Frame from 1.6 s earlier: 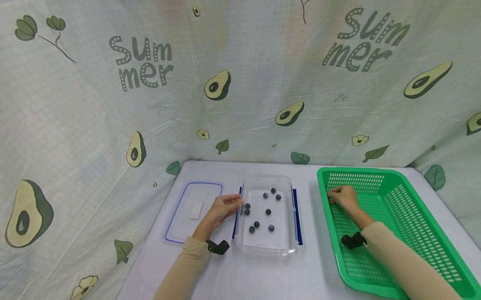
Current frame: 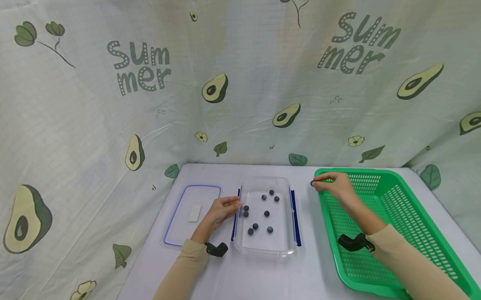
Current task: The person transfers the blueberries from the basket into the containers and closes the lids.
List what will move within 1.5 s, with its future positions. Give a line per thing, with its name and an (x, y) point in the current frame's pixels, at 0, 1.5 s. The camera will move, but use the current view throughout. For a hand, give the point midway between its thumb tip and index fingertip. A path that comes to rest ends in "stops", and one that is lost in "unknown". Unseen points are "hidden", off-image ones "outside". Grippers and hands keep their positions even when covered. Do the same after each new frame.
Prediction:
dark blueberry: (312, 183) (278, 201)
right hand: (317, 183) (280, 201)

